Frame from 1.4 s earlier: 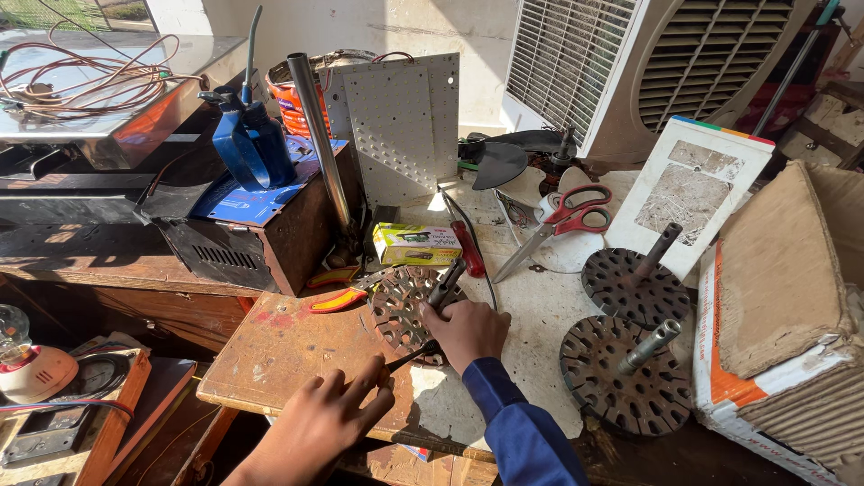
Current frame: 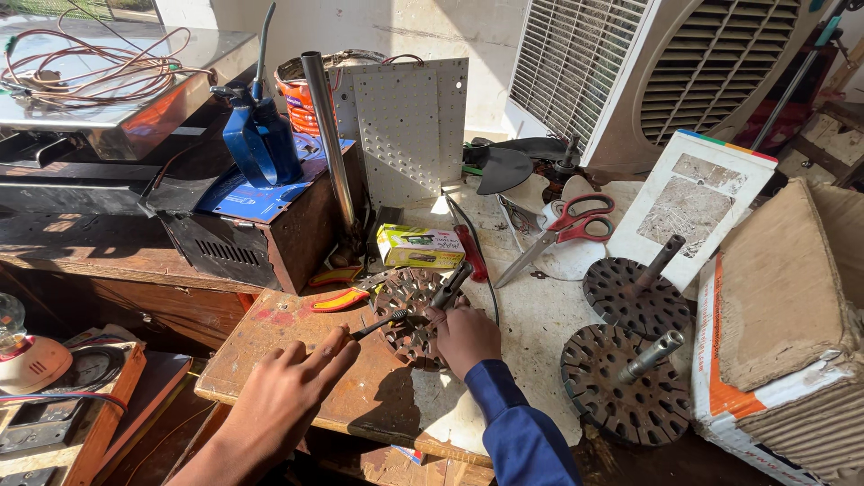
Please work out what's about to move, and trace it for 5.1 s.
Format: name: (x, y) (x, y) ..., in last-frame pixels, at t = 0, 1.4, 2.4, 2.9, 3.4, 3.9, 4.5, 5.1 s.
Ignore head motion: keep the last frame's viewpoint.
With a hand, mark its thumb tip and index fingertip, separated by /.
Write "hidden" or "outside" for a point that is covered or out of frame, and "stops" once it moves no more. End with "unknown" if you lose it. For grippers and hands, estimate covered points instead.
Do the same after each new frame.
black toothbrush with orange handle: (358, 335) (395, 377) (381, 378) (391, 371) (385, 390) (359, 363) (366, 369) (368, 362)
left hand: (317, 400)/(355, 337) (359, 421)/(385, 383) (355, 399)/(342, 381) (340, 407)/(346, 384) (354, 409)/(338, 404) (331, 391)/(317, 390) (332, 398)/(325, 379) (318, 396)/(325, 364)
right hand: (431, 310)/(449, 334) (420, 300)/(439, 311) (432, 299)/(453, 320) (432, 295)/(457, 329) (430, 298)/(451, 329) stops

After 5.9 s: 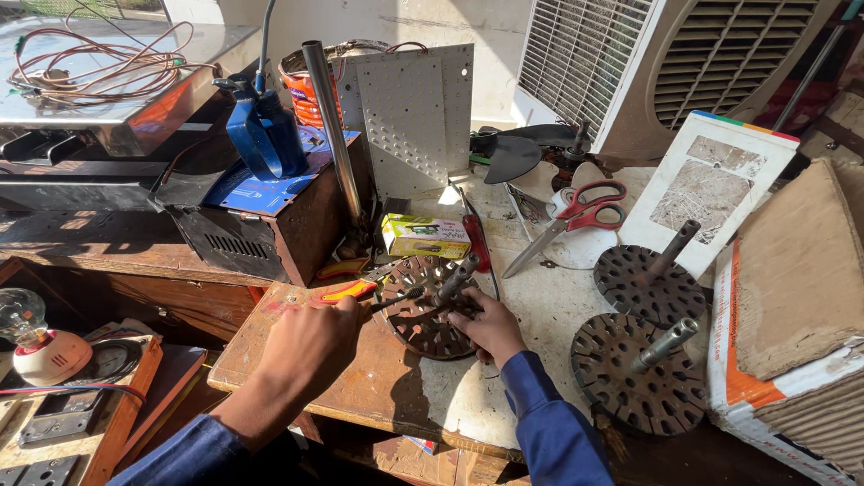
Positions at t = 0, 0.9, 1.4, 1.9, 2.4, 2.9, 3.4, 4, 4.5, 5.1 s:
black toothbrush with orange handle: (374, 308) (436, 304) (429, 311) (418, 318) (413, 309) (420, 321) (511, 327) (545, 305) (502, 294) (495, 285)
grey-brown slotted fan stator with shiny shaft: (639, 371) (639, 371) (639, 371) (639, 371) (639, 371) (639, 371) (639, 371) (631, 372) (582, 350) (566, 343)
left hand: (363, 316)/(339, 324) (425, 314)/(426, 342) (417, 315)/(420, 357) (394, 347)/(392, 322) (380, 331)/(390, 306) (397, 347)/(400, 320) (509, 352)/(492, 355) (575, 333)/(551, 330) (520, 326)/(502, 305) (506, 315)/(496, 306)
right hand: (450, 319)/(462, 294) (450, 310)/(465, 287) (451, 313)/(466, 291) (452, 317)/(465, 296) (450, 313)/(465, 292) (454, 324)/(468, 297) (538, 377)/(514, 356) (682, 404)/(668, 401) (615, 375)/(613, 365) (612, 366)/(602, 358)

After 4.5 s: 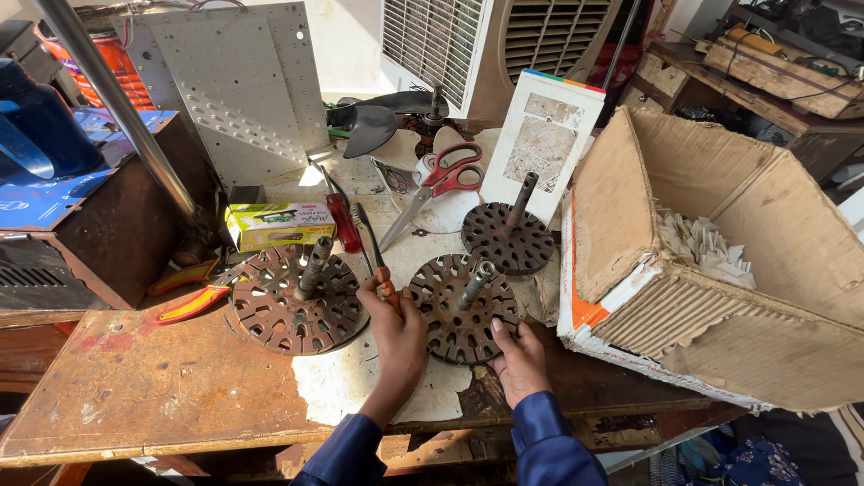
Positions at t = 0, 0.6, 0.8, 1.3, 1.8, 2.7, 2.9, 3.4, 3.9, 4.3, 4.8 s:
black toothbrush with orange handle: (381, 269) (372, 261) (376, 263) (392, 334) (431, 354) (422, 346) (423, 339) (441, 345) (447, 335) (438, 337) (447, 343)
grey-brown slotted fan stator with shiny shaft: (462, 306) (444, 304) (443, 304) (443, 306) (440, 311) (439, 307) (436, 308) (438, 308) (435, 308) stops
left hand: (403, 296)/(383, 279) (387, 288)/(377, 281) (384, 310)/(371, 291) (384, 358)/(374, 322) (429, 374)/(425, 340) (378, 395)/(419, 330) (399, 387)/(429, 328) (428, 388)/(445, 331) (438, 384)/(448, 331) (427, 382)/(440, 337) (442, 384)/(452, 341)
right hand: (495, 322)/(494, 312) (490, 315)/(483, 309) (488, 314)/(485, 310) (485, 321)/(487, 302) (480, 328)/(495, 312) (475, 324)/(499, 301) (473, 324)/(496, 298) (484, 330)/(496, 299) (486, 335)/(491, 301) (484, 337)/(481, 316) (479, 332)/(473, 315)

